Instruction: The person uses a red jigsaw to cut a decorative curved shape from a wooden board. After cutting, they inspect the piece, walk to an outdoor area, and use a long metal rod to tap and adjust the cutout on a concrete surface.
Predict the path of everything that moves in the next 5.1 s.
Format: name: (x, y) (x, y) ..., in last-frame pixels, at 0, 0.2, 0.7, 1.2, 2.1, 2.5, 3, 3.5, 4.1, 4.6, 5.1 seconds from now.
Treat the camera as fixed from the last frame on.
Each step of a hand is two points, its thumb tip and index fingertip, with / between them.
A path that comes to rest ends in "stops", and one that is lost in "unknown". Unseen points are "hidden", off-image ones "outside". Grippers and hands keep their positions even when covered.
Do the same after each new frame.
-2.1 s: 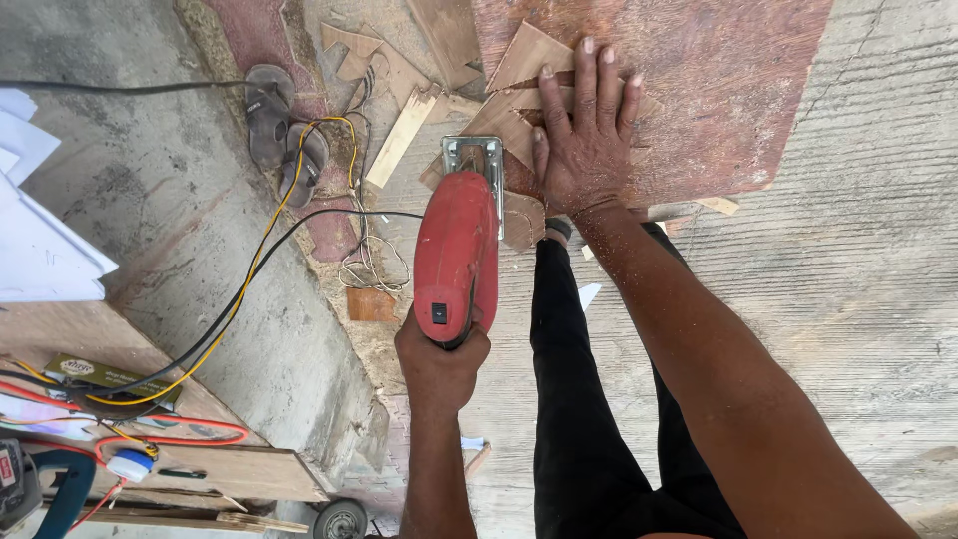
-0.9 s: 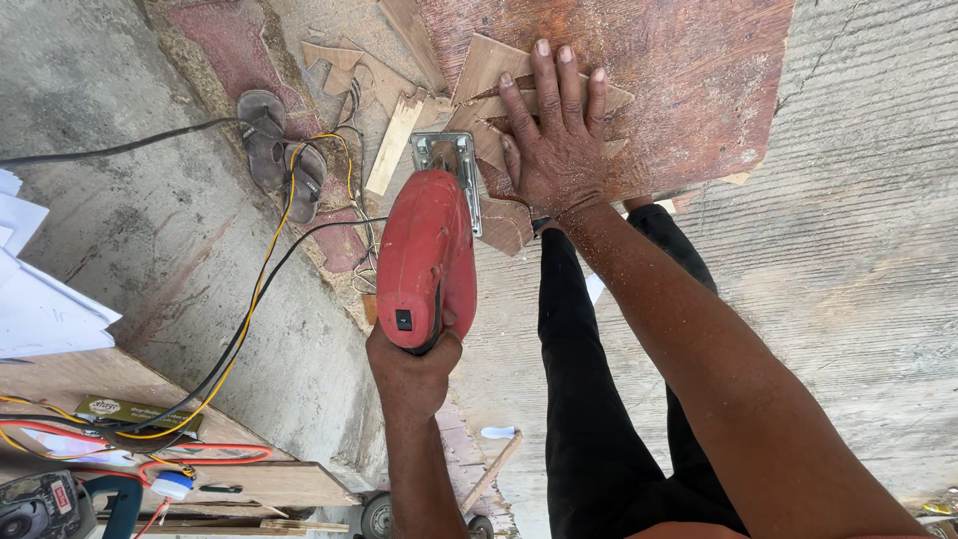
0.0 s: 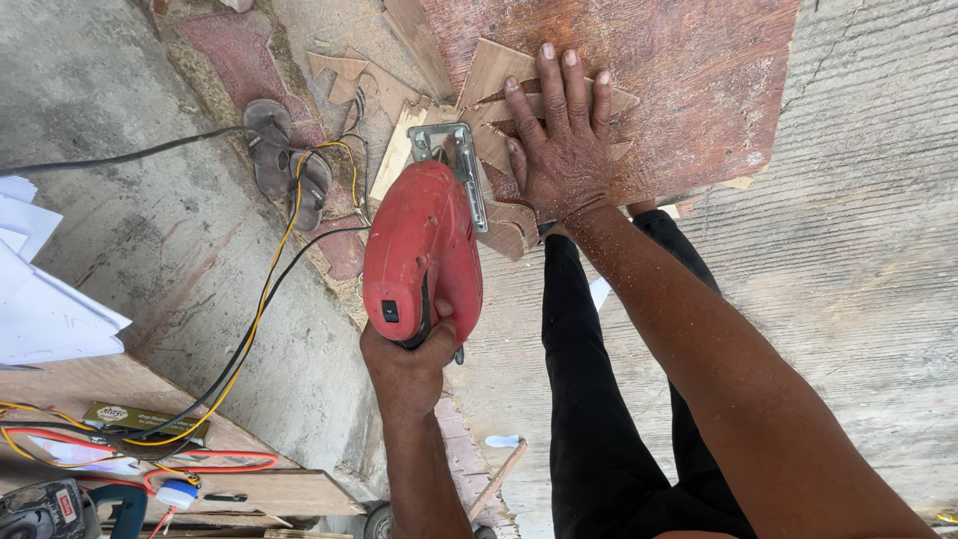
red jigsaw: (425, 243) (423, 242) (424, 361) (463, 393) (481, 389) (487, 406) (497, 419) (502, 408) (516, 406) (518, 400) (498, 407)
trident-shaped plywood cutout: (491, 135) (490, 131) (483, 136) (512, 137) (548, 150) (582, 158) (579, 118) (560, 164) (531, 134) (529, 134) (497, 154)
left hand: (445, 326)/(435, 298) (444, 322)/(434, 299) (459, 426)/(443, 390) (493, 443)/(478, 419) (512, 441)/(498, 416) (520, 461)/(504, 433) (528, 472)/(514, 443) (538, 462)/(523, 436) (551, 457)/(535, 435) (552, 452)/(537, 430) (539, 467)/(518, 436)
right hand: (509, 138)/(516, 86) (512, 138)/(516, 83) (513, 127)/(516, 69) (562, 77)/(522, 29) (598, 117)/(589, 96) (636, 134)/(639, 108) (632, 151)/(645, 108) (629, 163)/(632, 119) (568, 183)/(601, 99) (572, 170)/(569, 106) (531, 201)/(538, 141)

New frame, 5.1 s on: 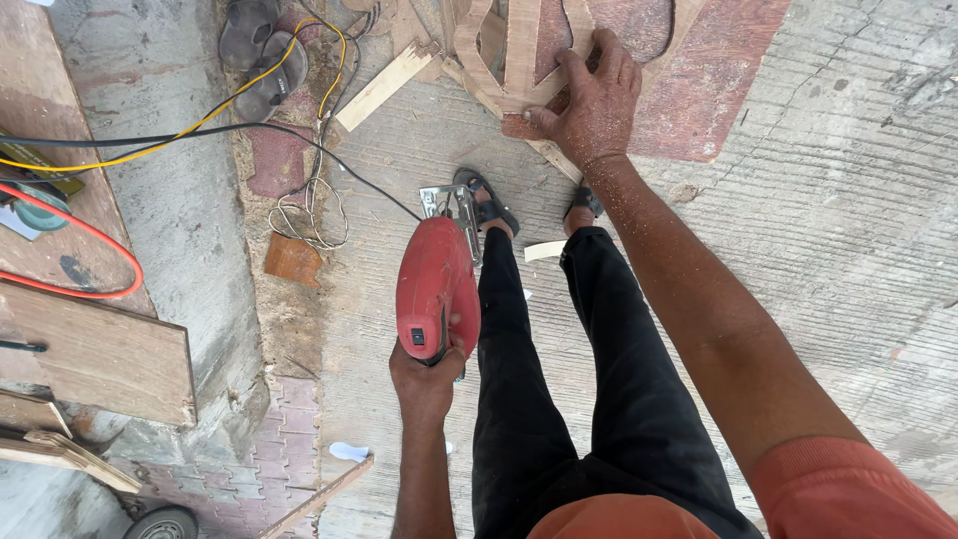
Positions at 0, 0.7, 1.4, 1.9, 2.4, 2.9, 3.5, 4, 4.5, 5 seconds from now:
red jigsaw: (439, 280) (437, 215) (478, 87) (474, 80) (467, 78) (466, 61) (462, 37) (463, 15) outside (434, 20)
trident-shaped plywood cutout: (522, 54) (516, 51) (529, 17) (526, 31) (521, 51) (513, 51) (510, 47) (508, 45) (502, 41) (504, 31)
left hand: (457, 349)/(447, 315) (456, 301)/(445, 259) (483, 163)/(475, 139) (474, 157)/(471, 132) (464, 156)/(455, 116) (458, 140)/(452, 97) (451, 121)/(451, 80) (450, 100)/(450, 68) (457, 81)/(457, 34) (433, 115)/(394, 19)
right hand: (531, 115)/(561, 55) outside (560, 15)/outside (547, 39)/outside (533, 44)/outside (529, 46)/outside (527, 47)/outside (526, 47)/outside (526, 45)/(533, 5) (537, 34)/outside

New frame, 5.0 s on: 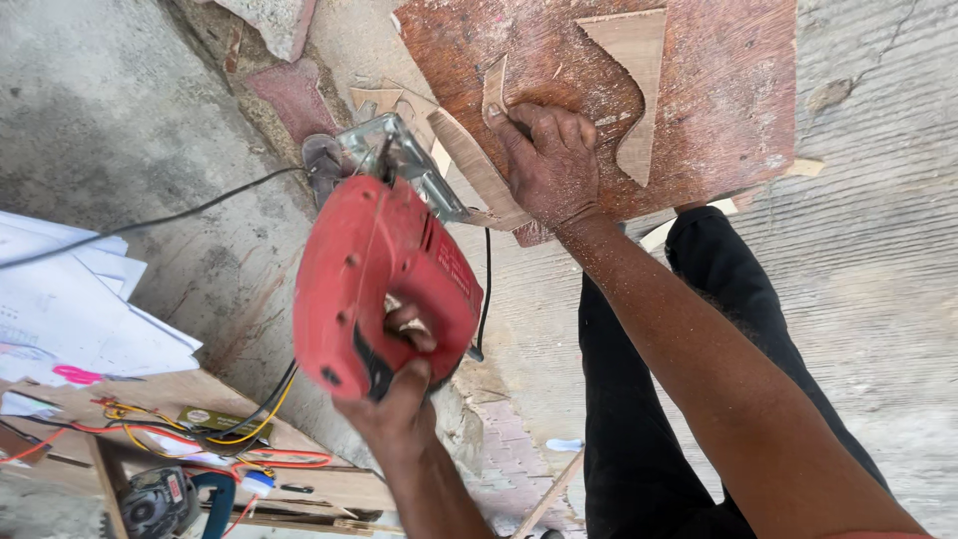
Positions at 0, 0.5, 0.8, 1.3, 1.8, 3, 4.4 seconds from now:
red jigsaw: (386, 277) (443, 408) (485, 434) (468, 508) outside outside (278, 523)
trident-shaped plywood cutout: (476, 168) (467, 171) (487, 201) (393, 377) outside (268, 487) outside
left hand: (418, 368)/(356, 301) (468, 480)/(444, 435) (504, 487)/(488, 451) outside/(471, 530) outside outside outside
right hand: (511, 142)/(492, 112) (502, 140)/(512, 77) (519, 178)/(531, 134) (449, 384)/(425, 347) outside (252, 501)/(236, 486) outside

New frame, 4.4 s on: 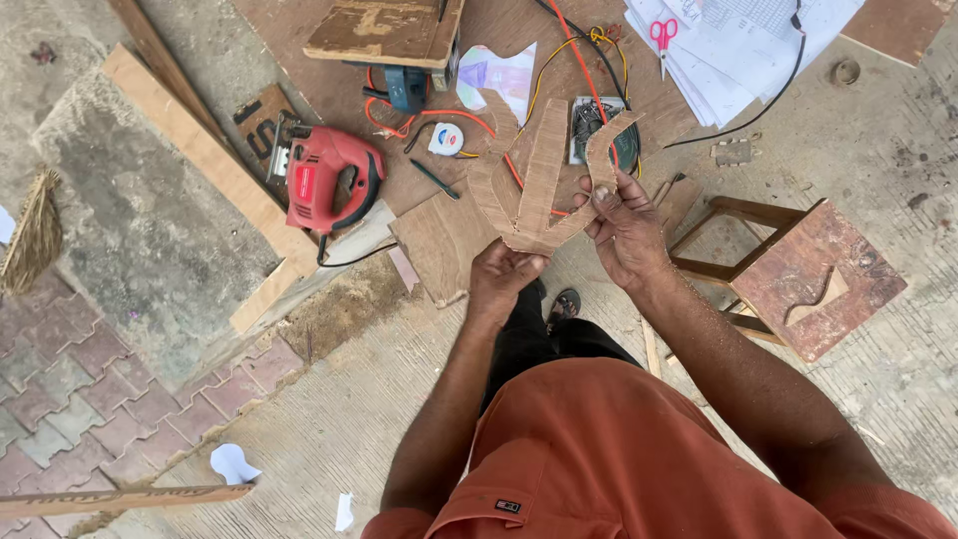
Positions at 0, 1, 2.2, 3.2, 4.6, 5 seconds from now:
trident-shaped plywood cutout: (543, 177) (543, 261) (528, 288) (605, 310) (623, 315) (626, 328)
left hand: (538, 258)/(537, 240) (540, 338)/(535, 317) (500, 357)/(496, 336) (572, 378)/(570, 359) (590, 388)/(583, 365) (579, 371)/(572, 352)
right hand: (601, 192)/(602, 170) (576, 329)/(576, 306) (529, 362)/(524, 339) (611, 391)/(612, 356) (632, 381)/(624, 360) (632, 388)/(626, 373)

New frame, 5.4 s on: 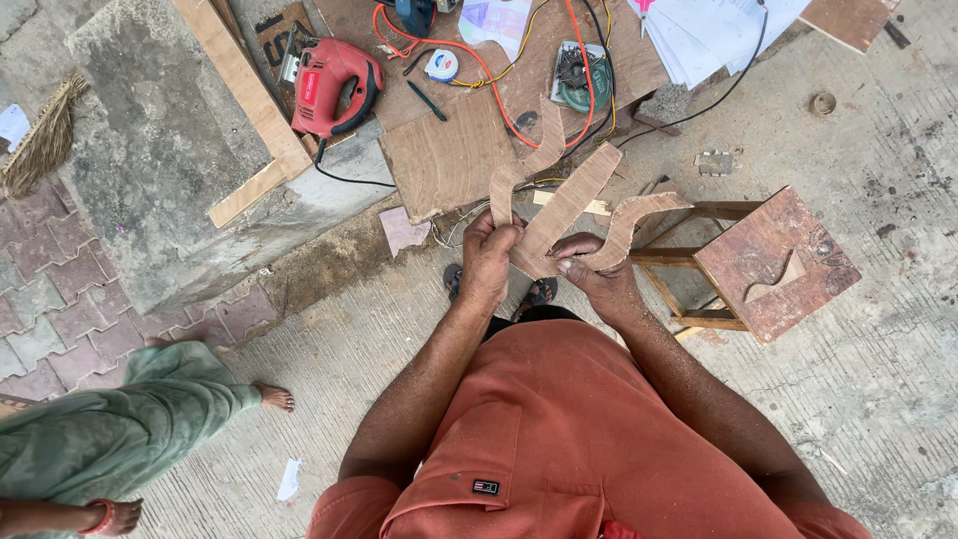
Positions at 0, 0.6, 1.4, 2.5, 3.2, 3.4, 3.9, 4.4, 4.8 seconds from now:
trident-shaped plywood cutout: (569, 205) (560, 209) (560, 208) (562, 211) (577, 222) (579, 229) (588, 238) (575, 239) (567, 243)
left hand: (518, 230)/(521, 224) (513, 249)/(519, 237) (516, 243)/(521, 236) (522, 235)/(515, 203) (543, 254)/(532, 212) (547, 261)/(538, 219) (554, 267)/(548, 228) (542, 269)/(535, 232) (537, 276)/(528, 241)
right hand: (563, 267)/(561, 259) (571, 279)/(572, 239) (569, 277)/(571, 244) (565, 287)/(566, 260) (627, 236)/(624, 221) (631, 245)/(632, 224) (640, 252)/(643, 232) (635, 252)/(632, 234) (630, 253)/(626, 231)

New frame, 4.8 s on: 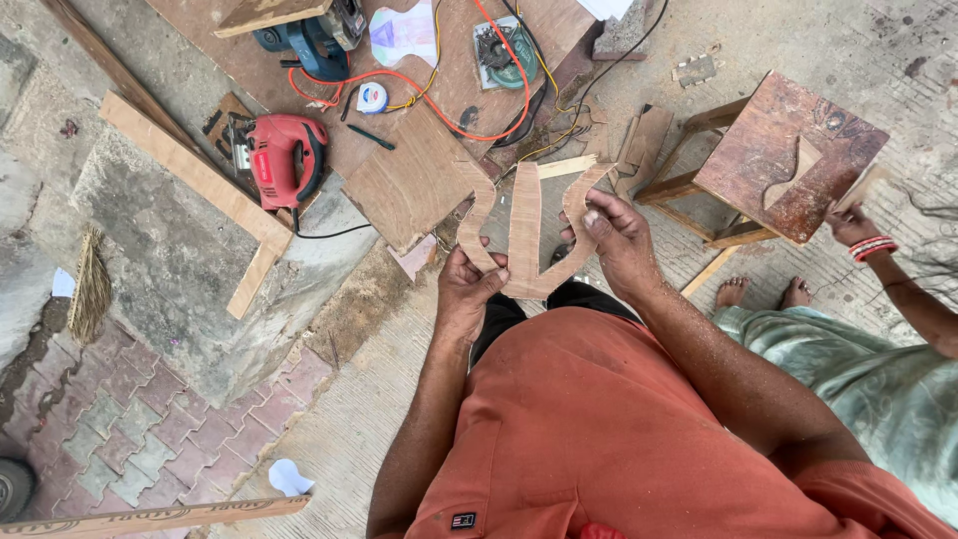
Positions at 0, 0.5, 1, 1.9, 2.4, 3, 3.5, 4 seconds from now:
trident-shaped plywood cutout: (524, 229) (509, 229) (529, 241) (564, 281) (536, 298) (522, 287) (524, 275) (535, 274)
left hand: (506, 271)/(487, 240) (493, 272)/(476, 242) (503, 279)/(494, 253) (526, 310)/(526, 296) (502, 329)/(510, 310) (486, 327)/(490, 311) (490, 324)/(496, 316) (501, 317)/(509, 308)
right hand: (587, 217)/(579, 194) (589, 213)/(560, 195) (592, 241)/(572, 235) (610, 317)/(596, 309) (571, 336)/(562, 327) (547, 330)/(547, 320) (555, 319)/(550, 310) (558, 315)/(555, 308)

